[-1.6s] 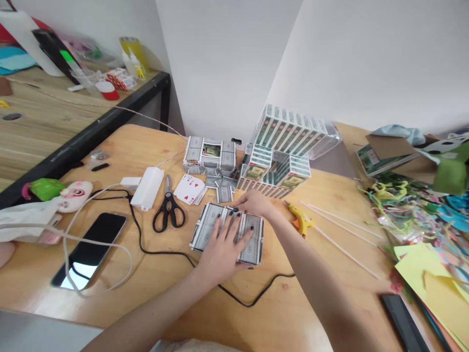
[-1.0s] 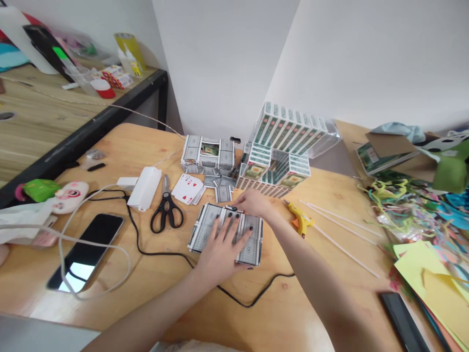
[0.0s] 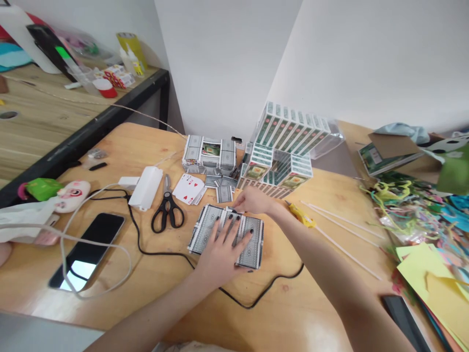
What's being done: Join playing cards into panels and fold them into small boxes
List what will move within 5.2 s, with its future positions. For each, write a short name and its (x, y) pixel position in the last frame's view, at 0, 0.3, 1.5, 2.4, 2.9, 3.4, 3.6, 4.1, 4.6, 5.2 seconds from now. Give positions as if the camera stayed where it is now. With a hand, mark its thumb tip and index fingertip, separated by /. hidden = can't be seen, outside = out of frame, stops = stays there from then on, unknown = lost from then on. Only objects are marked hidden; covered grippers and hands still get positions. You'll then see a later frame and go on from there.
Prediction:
left hand: (253, 270)/(251, 234) (252, 271)/(251, 235) (250, 271)/(251, 235) (226, 207)/(226, 209) (225, 207)/(226, 211) (226, 209)/(228, 214) (225, 209)/(227, 215) (228, 211)/(232, 215) (226, 214)/(233, 214) (223, 210)/(229, 214)
right hand: (237, 210)/(234, 211) (237, 211)/(234, 211) (237, 210)/(235, 214) (236, 209)/(233, 213) (241, 212)/(239, 213) (244, 211)/(237, 214) (246, 211)/(240, 215) (243, 214)/(243, 219) (242, 215)/(241, 219) (248, 212)/(243, 211)

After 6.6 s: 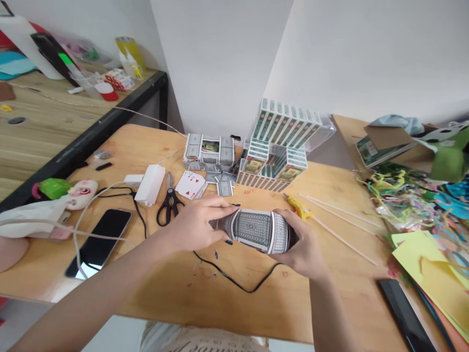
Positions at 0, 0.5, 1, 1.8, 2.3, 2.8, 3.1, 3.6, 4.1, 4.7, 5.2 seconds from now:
flat box made of grey-backed playing cards: (251, 229) (238, 225) (225, 230) (226, 224) (225, 224) (225, 224) (224, 224) (224, 224) (227, 227) stops
two of hearts playing card: (191, 185) (191, 185) (191, 185) (191, 185) (191, 185) (191, 185) (191, 185) (191, 181) (220, 194) (231, 203) (233, 194)
left hand: (226, 233)/(239, 210) (229, 233)/(236, 205) (229, 208)/(232, 195) (207, 193)/(210, 186) (225, 213)/(226, 199) (210, 197)/(215, 192) (197, 194)/(197, 186) (187, 187)/(191, 185) (211, 201)/(214, 202) (222, 206)/(225, 209) (220, 202)/(221, 204)
right hand: (264, 247)/(268, 219) (258, 239)/(263, 212) (251, 219)/(252, 218) (245, 212)/(244, 199) (241, 209)/(237, 207) (240, 209)/(236, 209) (241, 209)/(236, 209) (237, 216)/(238, 207) (239, 217)/(238, 207) (241, 219)/(241, 206) (280, 212)/(277, 209)

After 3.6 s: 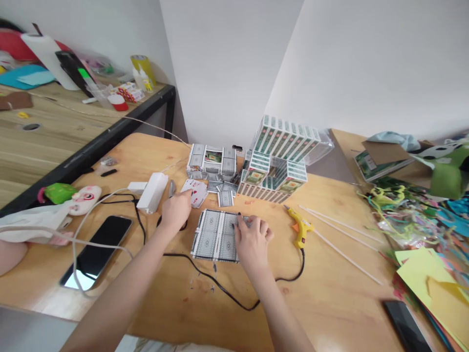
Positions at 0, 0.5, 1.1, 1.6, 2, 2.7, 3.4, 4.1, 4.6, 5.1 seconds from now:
flat box made of grey-backed playing cards: (224, 236) (228, 238) (228, 238) (228, 238) (228, 238) (228, 238) (228, 238) (229, 238) (236, 223) (236, 224)
two of hearts playing card: (194, 192) (223, 206) (234, 216) (236, 208) (229, 208) (233, 217) (247, 225) (276, 220) (293, 219) (288, 223)
left hand: (189, 196)/(193, 194) (212, 211)/(215, 212) (223, 216)/(226, 219) (221, 212)/(223, 215) (211, 212)/(210, 210) (216, 218)/(214, 217) (231, 223)/(236, 222) (210, 217)/(206, 223) (210, 227)/(205, 199) (241, 239)/(244, 213)
right hand: (238, 227)/(239, 218) (239, 228)/(239, 218) (241, 230)/(242, 217) (281, 225)/(278, 222) (300, 242)/(301, 238) (300, 244)/(298, 239) (279, 233)/(279, 223) (274, 219)/(271, 222) (290, 220)/(284, 214) (287, 223)/(282, 219)

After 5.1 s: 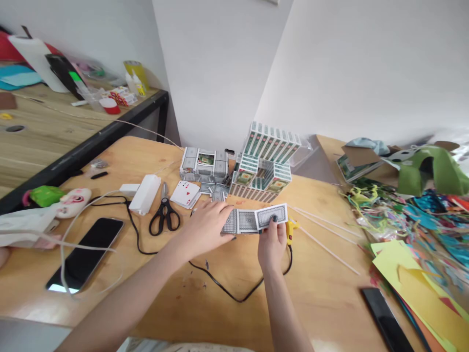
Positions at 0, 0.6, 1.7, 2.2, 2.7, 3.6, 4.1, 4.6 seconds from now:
flat box made of grey-backed playing cards: (227, 221) (230, 231) (229, 231) (229, 232) (229, 237) (232, 237) (232, 235) (232, 232)
two of hearts playing card: (272, 216) (263, 205) (273, 207) (266, 212) (262, 224) (261, 224) (260, 222) (257, 220)
left hand: (232, 235)/(235, 211) (226, 240)/(234, 222) (226, 240)/(235, 220) (227, 241)/(236, 221) (224, 245)/(237, 228) (226, 243)/(239, 226) stops
right hand: (273, 219)/(269, 216) (260, 209)/(261, 204) (276, 207)/(275, 209) (271, 208)/(267, 218) (265, 225)/(265, 226) (267, 225)/(262, 225) (265, 220)/(263, 222) (257, 220)/(247, 214)

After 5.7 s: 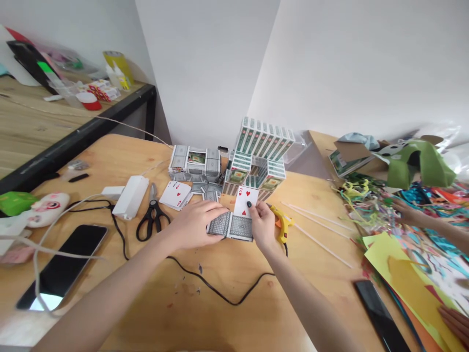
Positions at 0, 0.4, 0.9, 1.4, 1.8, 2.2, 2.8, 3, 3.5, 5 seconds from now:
flat box made of grey-backed playing cards: (222, 224) (220, 224) (221, 222) (222, 219) (222, 217) (224, 213) (223, 213) (223, 213) (222, 216) (212, 221)
two of hearts playing card: (245, 201) (245, 201) (245, 201) (245, 199) (246, 197) (248, 196) (247, 202) (246, 205) (243, 220) (235, 228)
left hand: (219, 233)/(229, 213) (237, 238)/(236, 216) (238, 236)/(235, 213) (238, 234)/(234, 211) (237, 231)/(235, 209) (239, 228)/(242, 187) (236, 227)/(238, 208) (237, 228)/(242, 208) (236, 233)/(243, 215) (230, 218)/(227, 219)
right hand: (249, 203)/(247, 208) (250, 204)/(247, 208) (250, 203)/(247, 207) (245, 236)/(245, 203) (243, 235)/(246, 205) (244, 232)/(247, 204) (244, 233)/(244, 209) (244, 232)/(244, 209) (245, 234)/(244, 211) (239, 240)/(244, 213)

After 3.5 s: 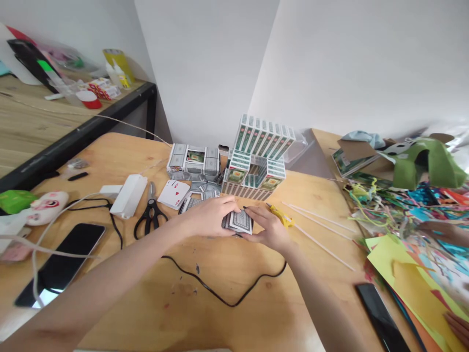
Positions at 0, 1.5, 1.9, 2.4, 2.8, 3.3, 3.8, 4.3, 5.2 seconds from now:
flat box made of grey-backed playing cards: (219, 216) (209, 221) (208, 221) (204, 239) stops
two of hearts playing card: (240, 221) (233, 229) (232, 228) (229, 234) (228, 234) stops
left hand: (233, 234)/(240, 215) (227, 219)/(224, 220) (225, 214)/(227, 218) (228, 216)/(223, 224) (224, 225)/(232, 218) (224, 226)/(231, 219) (224, 225)/(228, 207) (224, 227)/(227, 223) (224, 224)/(226, 224)
right hand: (243, 235)/(242, 211) (237, 240)/(241, 214) (236, 239)/(235, 215) (236, 220)/(231, 220) (236, 219)/(235, 228) (232, 220)/(228, 222) stops

